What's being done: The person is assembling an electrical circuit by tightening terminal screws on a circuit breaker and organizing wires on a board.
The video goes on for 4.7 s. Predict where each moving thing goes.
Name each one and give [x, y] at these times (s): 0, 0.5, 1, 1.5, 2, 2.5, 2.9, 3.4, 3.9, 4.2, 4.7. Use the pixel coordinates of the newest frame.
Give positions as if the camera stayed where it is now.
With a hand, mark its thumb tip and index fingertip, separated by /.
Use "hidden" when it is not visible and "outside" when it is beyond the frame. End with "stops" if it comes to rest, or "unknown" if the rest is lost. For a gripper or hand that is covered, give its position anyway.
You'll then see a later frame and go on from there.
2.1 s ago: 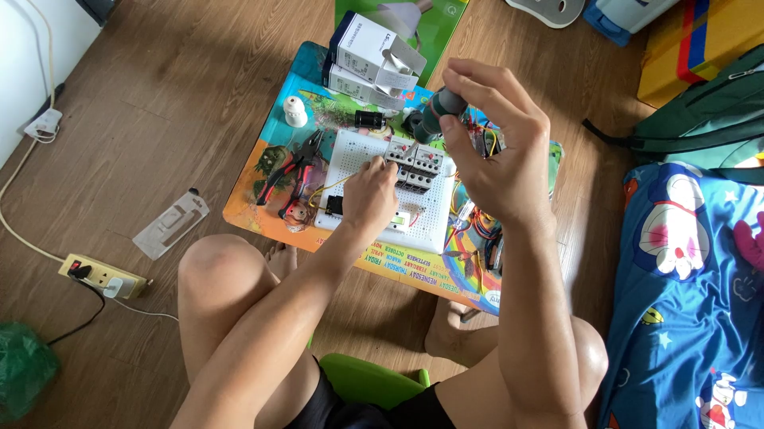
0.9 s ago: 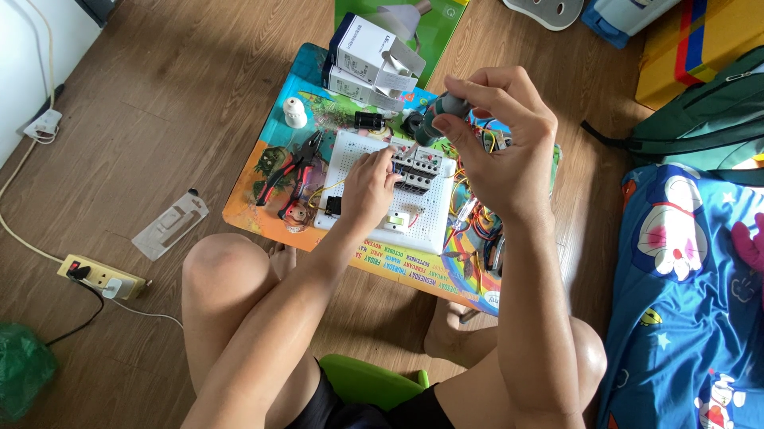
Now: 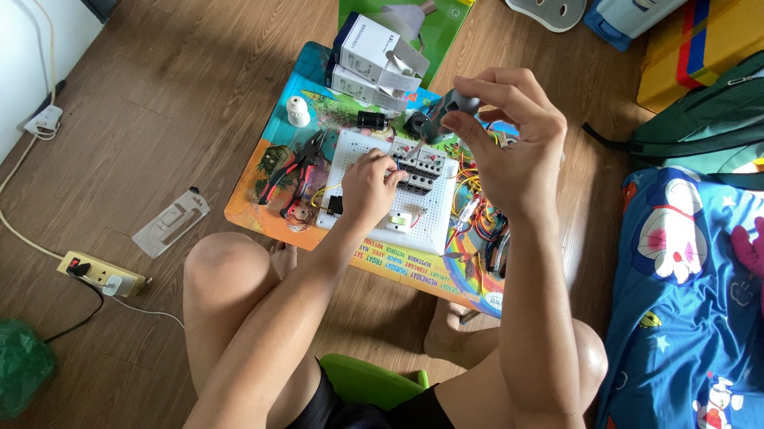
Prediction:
right hand: [440, 122]/[455, 89] [470, 127]/[449, 86] [468, 130]/[450, 93] [463, 119]/[463, 70] [461, 116]/[457, 63] [424, 105]/[452, 72] [446, 113]/[432, 83] [414, 105]/[441, 74] [438, 114]/[449, 71] [426, 102]/[452, 60] [428, 109]/[443, 68]

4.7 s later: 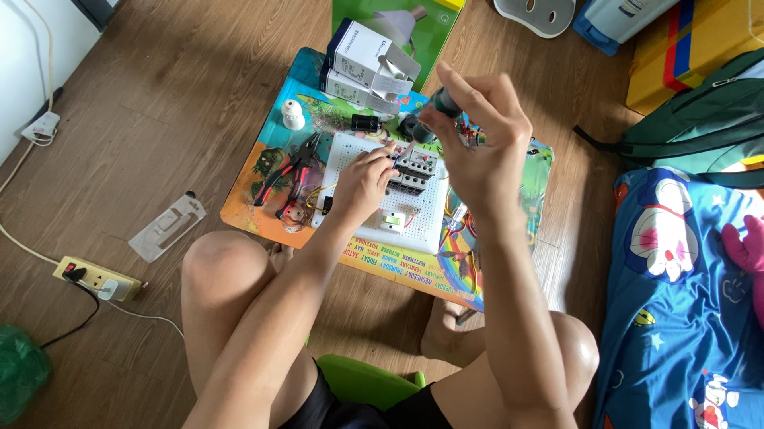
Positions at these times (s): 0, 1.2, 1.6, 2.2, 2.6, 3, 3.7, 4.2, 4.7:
right hand: [422, 111]/[436, 71] [445, 125]/[437, 67] [417, 105]/[444, 71] [430, 132]/[431, 80] [414, 115]/[446, 73] [435, 132]/[437, 74] [440, 132]/[436, 70] [406, 112]/[432, 70] [425, 127]/[436, 74]

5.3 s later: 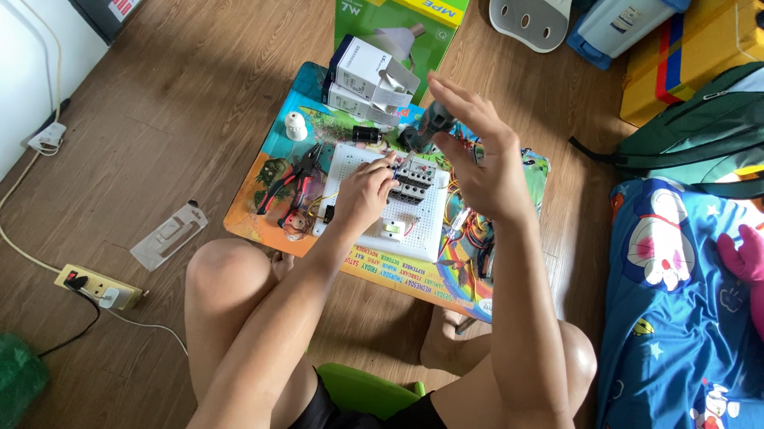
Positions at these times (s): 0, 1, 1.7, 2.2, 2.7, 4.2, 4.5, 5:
left hand: [392, 181]/[388, 182] [401, 180]/[390, 184] [392, 181]/[387, 184] [394, 182]/[389, 184] [393, 183]/[389, 184] [391, 188]/[400, 155] [389, 185]/[401, 154] [386, 184]/[376, 175]
right hand: [436, 144]/[430, 83] [422, 143]/[425, 102] [408, 128]/[435, 87] [421, 138]/[439, 97] [432, 124]/[456, 90] [431, 130]/[447, 84] [424, 120]/[451, 82] [420, 129]/[446, 90]

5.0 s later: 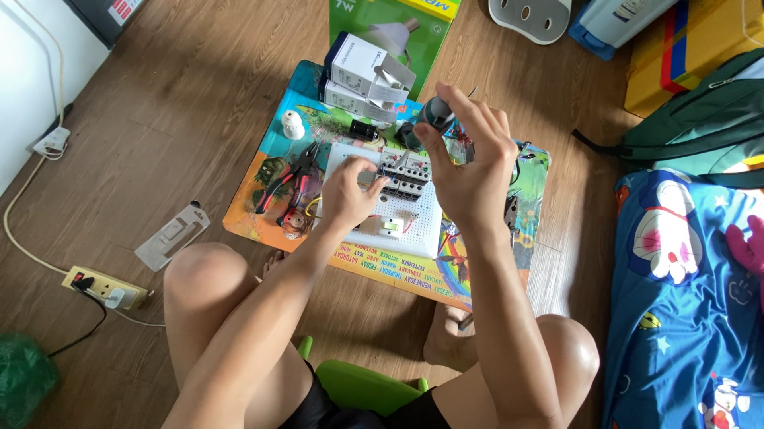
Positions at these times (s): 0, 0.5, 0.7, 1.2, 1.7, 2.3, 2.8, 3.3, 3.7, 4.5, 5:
teal and grey screwdriver: [430, 122] [428, 123] [430, 123] [433, 119] [433, 118] [424, 124] [419, 127] [412, 126] [417, 126] stops
left hand: [384, 180]/[374, 171] [385, 175]/[381, 179] [386, 180]/[381, 182] [385, 181]/[382, 183] [393, 185]/[384, 180] [390, 187]/[382, 178] [395, 185]/[383, 180] stops
right hand: [413, 124]/[438, 83] [414, 124]/[438, 85] [427, 120]/[447, 78] [424, 121]/[448, 81] [423, 118]/[448, 78] [401, 127]/[436, 89] [417, 136]/[425, 92] [402, 119]/[418, 82] [414, 125]/[426, 86] stops

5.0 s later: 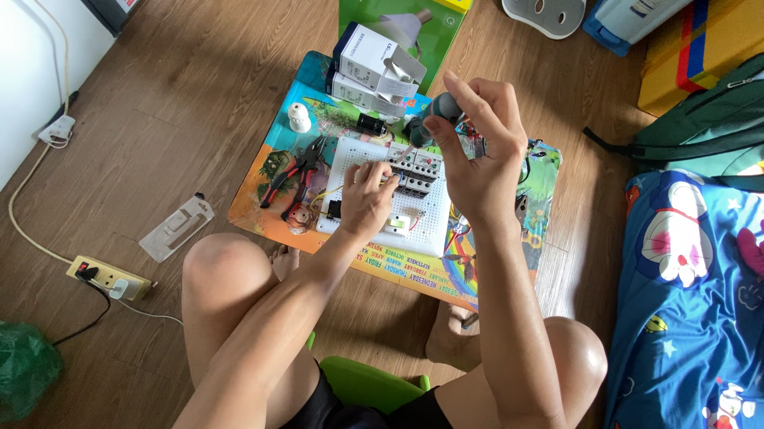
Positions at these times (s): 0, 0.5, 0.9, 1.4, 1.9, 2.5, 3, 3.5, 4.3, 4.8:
left hand: [388, 180]/[393, 180] [398, 187]/[392, 192] [398, 179]/[393, 191] [403, 184]/[395, 192] [392, 188]/[375, 189] [399, 187]/[387, 181] [399, 190]/[387, 181] [397, 187]/[388, 183] [390, 174]/[390, 186] [392, 175]/[387, 185]

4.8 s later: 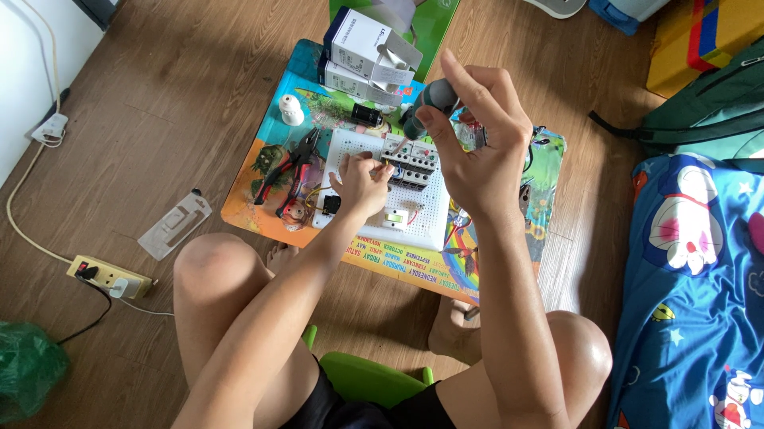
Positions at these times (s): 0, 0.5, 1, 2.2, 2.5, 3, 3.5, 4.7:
teal and grey screwdriver: [426, 108] [427, 116] [424, 113] [420, 114] [418, 116] [419, 114] [419, 115] [410, 117]
right hand: [416, 111]/[440, 59] [435, 122]/[430, 81] [425, 124]/[439, 74] [421, 123]/[429, 83] [431, 124]/[426, 101] [407, 114]/[429, 81] [431, 124]/[423, 82] [418, 127]/[411, 87]

